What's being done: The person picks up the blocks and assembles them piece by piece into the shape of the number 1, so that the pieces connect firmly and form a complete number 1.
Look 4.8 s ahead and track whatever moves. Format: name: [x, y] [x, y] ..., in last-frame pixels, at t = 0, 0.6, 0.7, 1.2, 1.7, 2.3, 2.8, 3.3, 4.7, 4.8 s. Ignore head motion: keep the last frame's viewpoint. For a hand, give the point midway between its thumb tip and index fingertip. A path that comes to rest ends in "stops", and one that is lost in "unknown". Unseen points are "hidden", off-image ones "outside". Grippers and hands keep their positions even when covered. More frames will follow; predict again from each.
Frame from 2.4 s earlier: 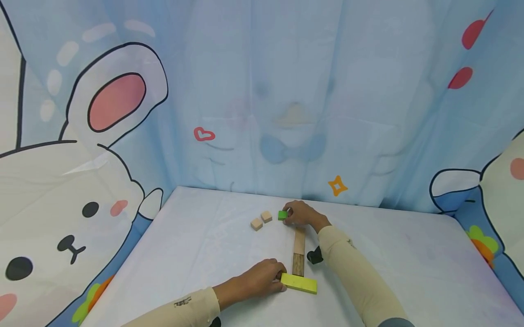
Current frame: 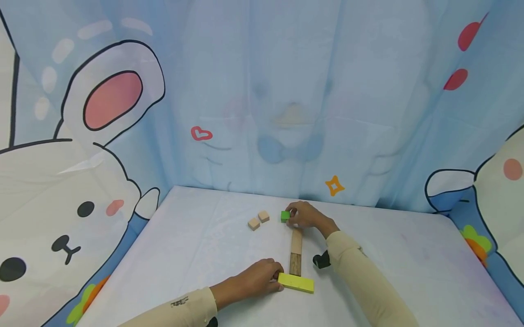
green cube block: [285, 216] [287, 217] [288, 218] [290, 217] [294, 216] [299, 218] [301, 219] [303, 220] stops
right hand: [301, 216] [302, 217] [303, 218] [305, 217] [309, 216] [314, 217] [316, 219] [318, 220] stops

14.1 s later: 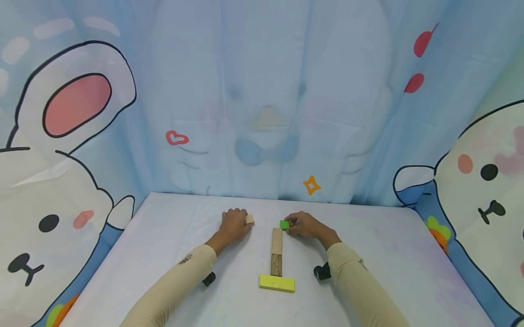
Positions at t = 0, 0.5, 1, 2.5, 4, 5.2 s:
small plain wooden cube: [250, 219] [252, 220] [254, 221] [257, 222] [265, 222] [271, 222]
left hand: [263, 219] [266, 220] [268, 222] [270, 222] [278, 222] [285, 222]

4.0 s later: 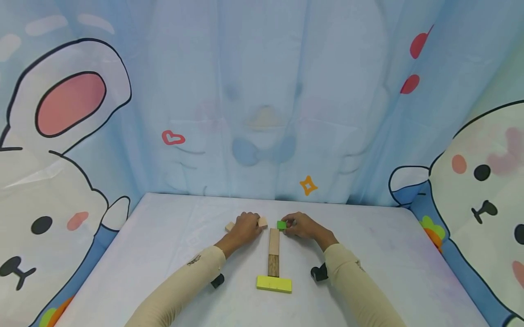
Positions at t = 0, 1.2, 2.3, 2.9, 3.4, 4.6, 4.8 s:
left hand: [275, 222] [282, 222] [286, 220] [286, 222] [286, 223] [284, 219] [282, 220]

